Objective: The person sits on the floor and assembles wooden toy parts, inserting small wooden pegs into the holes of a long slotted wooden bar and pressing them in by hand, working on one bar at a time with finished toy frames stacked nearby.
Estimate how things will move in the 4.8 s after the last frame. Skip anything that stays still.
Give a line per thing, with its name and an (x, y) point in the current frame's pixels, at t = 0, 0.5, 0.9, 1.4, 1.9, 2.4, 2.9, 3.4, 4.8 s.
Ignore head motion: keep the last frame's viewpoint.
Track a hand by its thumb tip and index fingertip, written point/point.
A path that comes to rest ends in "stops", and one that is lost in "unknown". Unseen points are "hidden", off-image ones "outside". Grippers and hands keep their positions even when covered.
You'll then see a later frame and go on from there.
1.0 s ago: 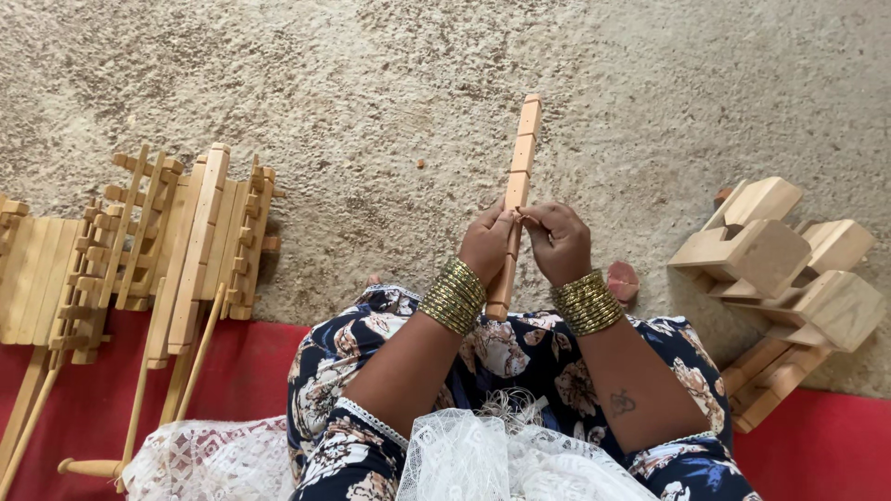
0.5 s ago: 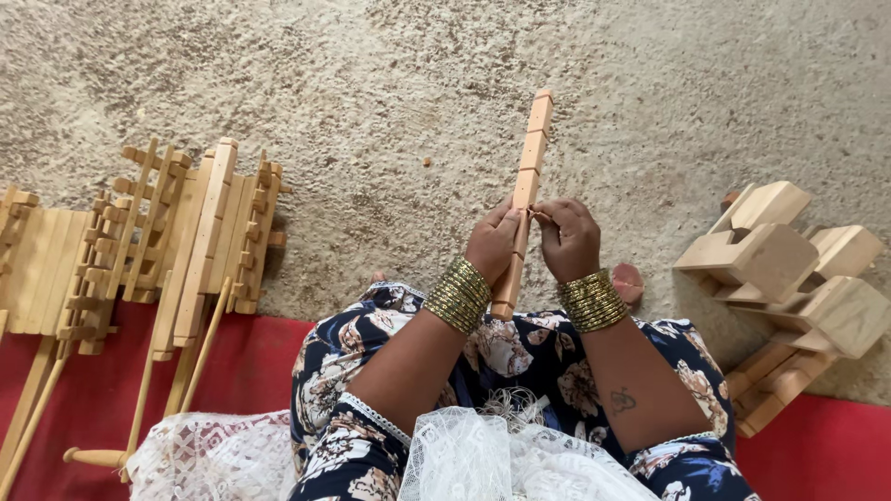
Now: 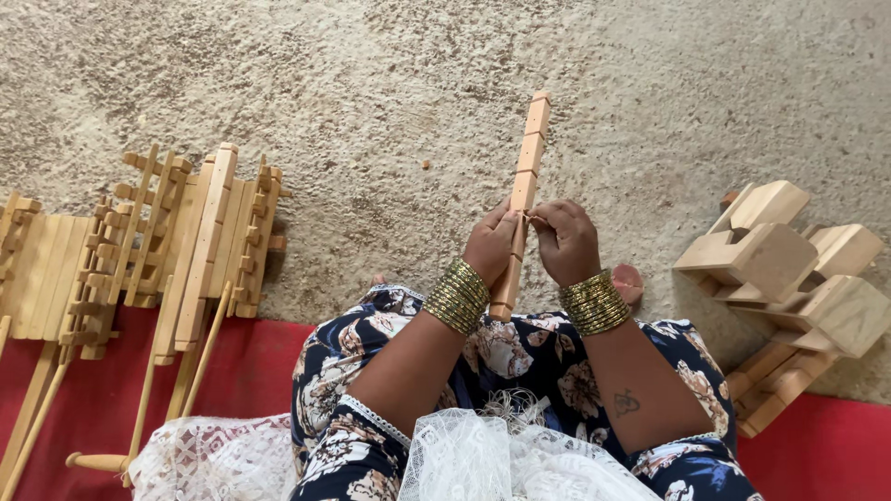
long slotted wooden bar: (522, 203) (534, 217) (540, 220) (540, 217) (537, 220) (539, 219) (530, 206) (522, 206) (482, 187)
small thin brown peg-like piece: (533, 218) (559, 201) (566, 199) (566, 196) (554, 198) (553, 201) (556, 197) (526, 212) (492, 242)
left hand: (513, 214)/(519, 196) (544, 253)/(530, 209) (543, 262)/(536, 206) (542, 261)/(536, 206) (538, 267)/(532, 210) (527, 272)/(521, 208) (519, 221)/(519, 206) (506, 210)/(514, 195) (472, 194)/(496, 208)
right hand: (535, 219)/(534, 213) (563, 204)/(561, 202) (569, 199)/(569, 194) (567, 197)/(566, 193) (560, 200)/(560, 195) (563, 203)/(560, 197) (555, 200)/(554, 199) (528, 215)/(529, 208) (506, 249)/(498, 242)

